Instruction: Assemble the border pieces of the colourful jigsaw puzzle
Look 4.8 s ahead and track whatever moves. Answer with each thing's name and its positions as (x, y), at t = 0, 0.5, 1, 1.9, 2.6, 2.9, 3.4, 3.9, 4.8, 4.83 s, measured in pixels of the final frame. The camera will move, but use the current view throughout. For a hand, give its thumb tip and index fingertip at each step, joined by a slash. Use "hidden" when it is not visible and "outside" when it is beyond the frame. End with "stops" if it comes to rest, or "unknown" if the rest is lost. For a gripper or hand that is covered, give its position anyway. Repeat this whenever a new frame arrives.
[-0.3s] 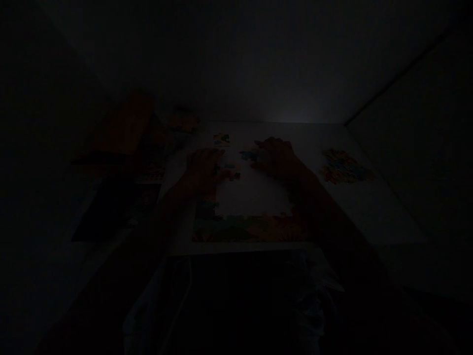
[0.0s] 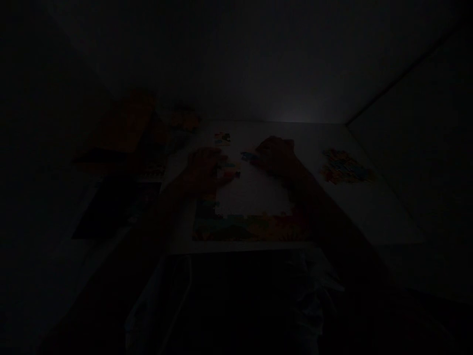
blue jigsaw piece: (251, 157) (249, 171) (248, 171) (256, 171) stops
orange and dark green patterned jigsaw piece: (222, 139) (222, 139) (222, 139) (222, 139) (222, 139) (222, 139) (222, 139) (224, 143) (238, 153) (237, 153)
left hand: (230, 177)/(227, 160) (227, 174)/(226, 163) (230, 175)/(227, 163) (224, 170)/(222, 160) (229, 175)/(236, 169) (229, 174)/(235, 167) (207, 143)/(208, 150) (209, 144)/(208, 154) (232, 165)/(229, 156) (232, 163)/(228, 156)
right hand: (248, 160)/(253, 151) (249, 178)/(247, 164) (251, 179)/(248, 171) (268, 161)/(266, 145) (261, 163)/(254, 156) (253, 174)/(248, 172) (251, 160)/(249, 152) (224, 152)/(232, 141) (240, 157)/(252, 157) (239, 158)/(251, 157)

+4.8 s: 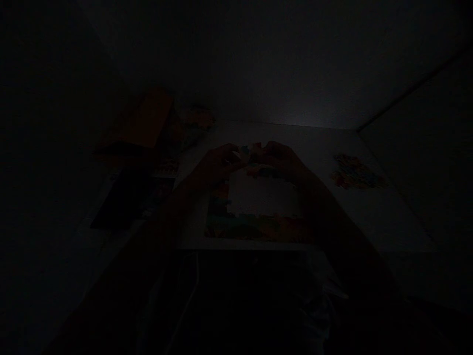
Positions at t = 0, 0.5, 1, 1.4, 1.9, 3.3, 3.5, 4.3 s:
orange and dark green patterned jigsaw piece: (251, 153) (249, 157) (249, 164) (239, 165) stops
left hand: (243, 163)/(240, 155) (243, 155)/(241, 156) (236, 156)/(236, 152) (229, 160)/(229, 156) (234, 172)/(233, 161) (227, 161)/(223, 167) (224, 180)/(224, 177) (233, 206)/(225, 181)
right hand: (253, 158)/(263, 158) (247, 177)/(248, 154) (245, 176)/(245, 157) (241, 177)/(241, 160) (242, 174)/(242, 161) (307, 204)/(299, 192) (300, 206)/(294, 192) (304, 198)/(306, 184)

